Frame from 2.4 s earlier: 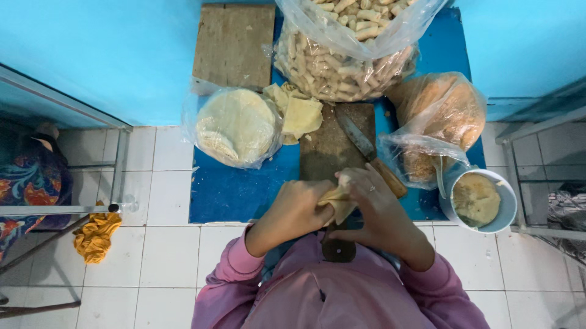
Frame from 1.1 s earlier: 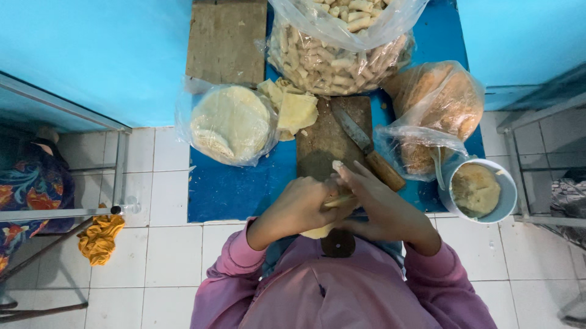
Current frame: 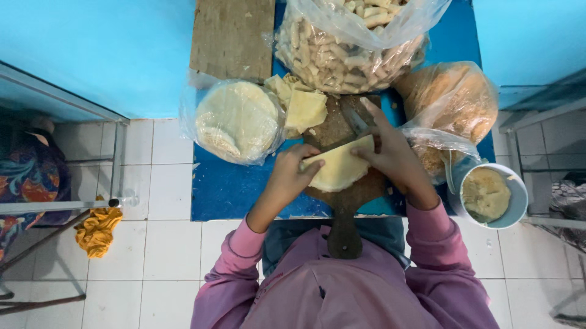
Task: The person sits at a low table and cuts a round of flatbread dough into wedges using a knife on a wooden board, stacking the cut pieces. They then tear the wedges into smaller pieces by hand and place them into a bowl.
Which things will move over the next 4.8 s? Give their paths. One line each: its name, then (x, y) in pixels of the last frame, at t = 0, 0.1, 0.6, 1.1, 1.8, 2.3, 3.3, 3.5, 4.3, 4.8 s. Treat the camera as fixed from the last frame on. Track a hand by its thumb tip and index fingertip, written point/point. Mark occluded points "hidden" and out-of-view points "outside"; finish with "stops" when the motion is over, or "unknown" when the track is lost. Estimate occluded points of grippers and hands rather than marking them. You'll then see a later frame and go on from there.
wooden-handled knife: (359, 125) (359, 125) (373, 135) (355, 179) (354, 181) (354, 181) (345, 172) (351, 182) (348, 176) (348, 178)
left hand: (323, 163)/(318, 154) (319, 162)/(314, 154) (349, 177)/(355, 149) (335, 189)/(333, 167) (338, 190)/(335, 168) (339, 194)/(338, 169) (339, 198)/(338, 175) (338, 198)/(338, 174) (338, 197)/(337, 172) (332, 194)/(334, 169)
right hand: (354, 155)/(365, 101) (351, 154)/(366, 99) (386, 163)/(384, 129) (370, 219)/(366, 183) (371, 224)/(366, 187) (370, 224)/(365, 186) (360, 209)/(356, 179) (364, 223)/(361, 190) (359, 212)/(356, 182) (358, 218)/(356, 184)

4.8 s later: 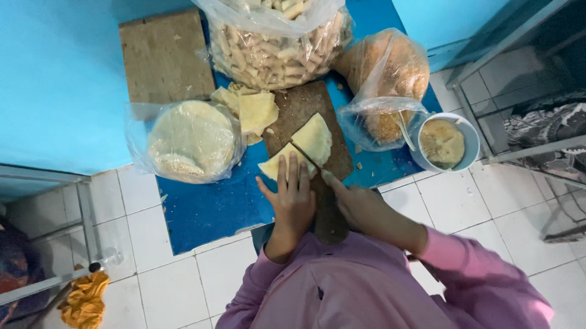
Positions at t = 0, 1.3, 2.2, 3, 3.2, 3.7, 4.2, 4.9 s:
wooden-handled knife: (318, 167) (357, 123) (354, 124) (345, 111) (341, 114) (333, 94) stops
stack of pale dough sheets: (301, 151) (301, 148) (319, 140) (250, 106) stops
left hand: (309, 188)/(303, 163) (288, 155)/(268, 142) (317, 150)/(298, 133) (233, 99)/(229, 93) (233, 95)/(228, 91) (238, 84)/(235, 77) (297, 127)/(294, 111) (310, 156)/(292, 141)
right hand: (338, 202)/(327, 171) (352, 163)/(357, 127) (346, 160)/(359, 122) (337, 144)/(342, 128) (338, 151)/(350, 125) (338, 146)/(346, 120) (327, 143)/(331, 126) (317, 165)/(331, 123)

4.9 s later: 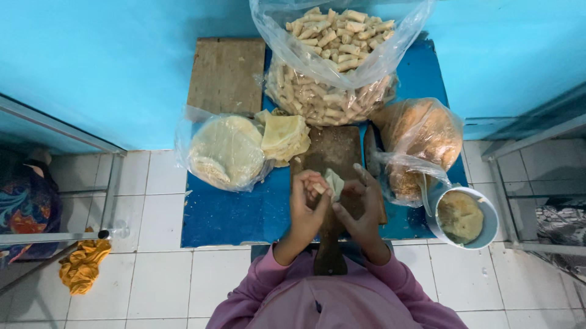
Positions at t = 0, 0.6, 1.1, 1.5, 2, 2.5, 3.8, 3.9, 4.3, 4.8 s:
thin dough wedge: (333, 185) (378, 165) (334, 157) stops
thin dough wedge: hidden (293, 196) (317, 197) (334, 175) (334, 168) stops
thin dough wedge: hidden hidden hidden hidden hidden (308, 157) (334, 178) stops
thin dough wedge: hidden hidden hidden hidden hidden hidden hidden hidden (291, 158) (336, 180)
left hand: (331, 193)/(318, 175) (295, 200)/(277, 180) (315, 199)/(303, 179) (321, 182)/(318, 161) (283, 142)/(280, 136) (298, 154)/(300, 148) (288, 140)/(283, 135) (283, 136)/(281, 133) (290, 144)/(289, 143) (320, 187)/(327, 177)
right hand: (335, 204)/(359, 169) (379, 159)/(407, 140) (332, 200)/(332, 169) (343, 175)/(361, 141) (344, 180)/(363, 151) (353, 187)/(379, 155) (355, 194)/(355, 174) (354, 194)/(355, 173) (353, 193)/(363, 170) (350, 187)/(351, 176)

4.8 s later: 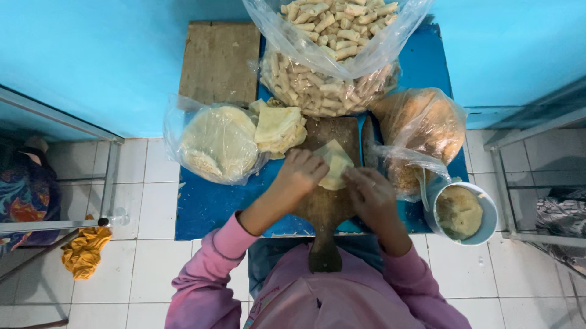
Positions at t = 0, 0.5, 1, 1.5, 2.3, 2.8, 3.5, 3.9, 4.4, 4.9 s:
thin dough wedge: hidden hidden hidden (313, 172) (335, 192) (336, 192) (332, 189) (333, 192) stops
left hand: (317, 179)/(324, 169) (282, 132)/(278, 124) (274, 123)/(272, 121) (307, 164)/(308, 159) (314, 205)/(318, 194) (316, 204)/(320, 195) (324, 206)/(326, 189) stops
right hand: (347, 180)/(348, 169) (355, 197)/(350, 179) (356, 194)/(352, 177) (352, 200)/(366, 167) (429, 232)/(458, 218) (422, 230)/(436, 220) (332, 205)/(336, 179) (336, 208)/(341, 182) (336, 185)/(337, 155) (365, 188)/(385, 154)

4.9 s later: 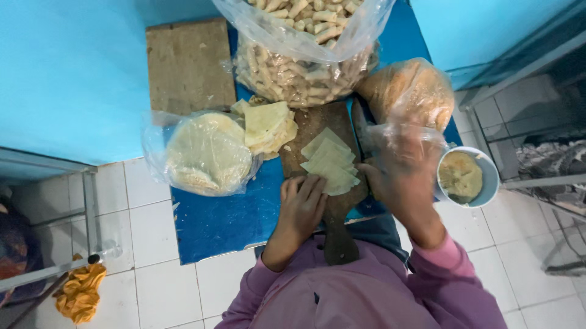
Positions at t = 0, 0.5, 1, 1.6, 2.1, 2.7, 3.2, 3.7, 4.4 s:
light blue tub of paste: (465, 176) (465, 176) (465, 176) (465, 176) (465, 176) (465, 176) (471, 177) (251, 218) (254, 216)
small plastic spoon: (423, 162) (423, 162) (423, 162) (423, 162) (423, 162) (423, 162) (423, 162) (423, 162) (419, 150)
left hand: (325, 196)/(325, 179) (325, 197)/(324, 179) (326, 196)/(324, 177) (326, 197)/(325, 178) (327, 198)/(326, 179) (324, 197)/(323, 180) (299, 207)/(297, 195) (295, 295)/(288, 283) (326, 182)/(312, 169)
right hand: (361, 171)/(375, 133) (434, 198)/(444, 191) (434, 194)/(457, 184) (373, 189)/(388, 159) (337, 183)/(337, 152) (397, 175)/(449, 132) (434, 190)/(531, 155) (257, 250)/(230, 189) (416, 157)/(433, 142)

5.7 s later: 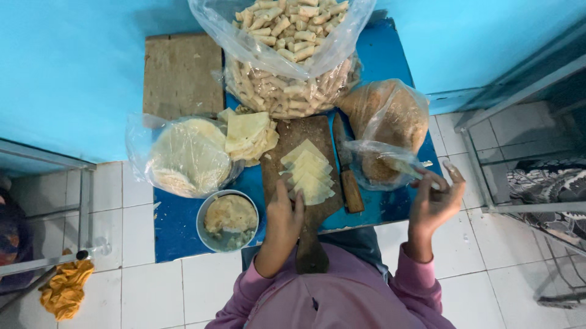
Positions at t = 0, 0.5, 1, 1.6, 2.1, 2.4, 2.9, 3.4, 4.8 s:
small plastic spoon: (410, 168) (335, 192) (332, 190) (394, 174) (399, 178) stops
thin dough wedge: (313, 190) (314, 192) (313, 193) (318, 193) (318, 193) (313, 191) (313, 193) (312, 192) (306, 179)
left hand: (300, 192)/(289, 174) (298, 195)/(287, 176) (300, 194)/(290, 179) (308, 199)/(307, 186) (306, 208)/(310, 194) (306, 206)/(309, 190) (310, 211)/(310, 195) (302, 201)/(307, 189) (304, 195)/(308, 187)
right hand: (427, 174)/(445, 162) (352, 193)/(360, 179) (354, 197)/(364, 182) (375, 186)/(389, 174) (325, 202)/(337, 179) (316, 203)/(324, 184) (320, 208)/(319, 192) (321, 199)/(323, 172) (321, 192)/(311, 173)

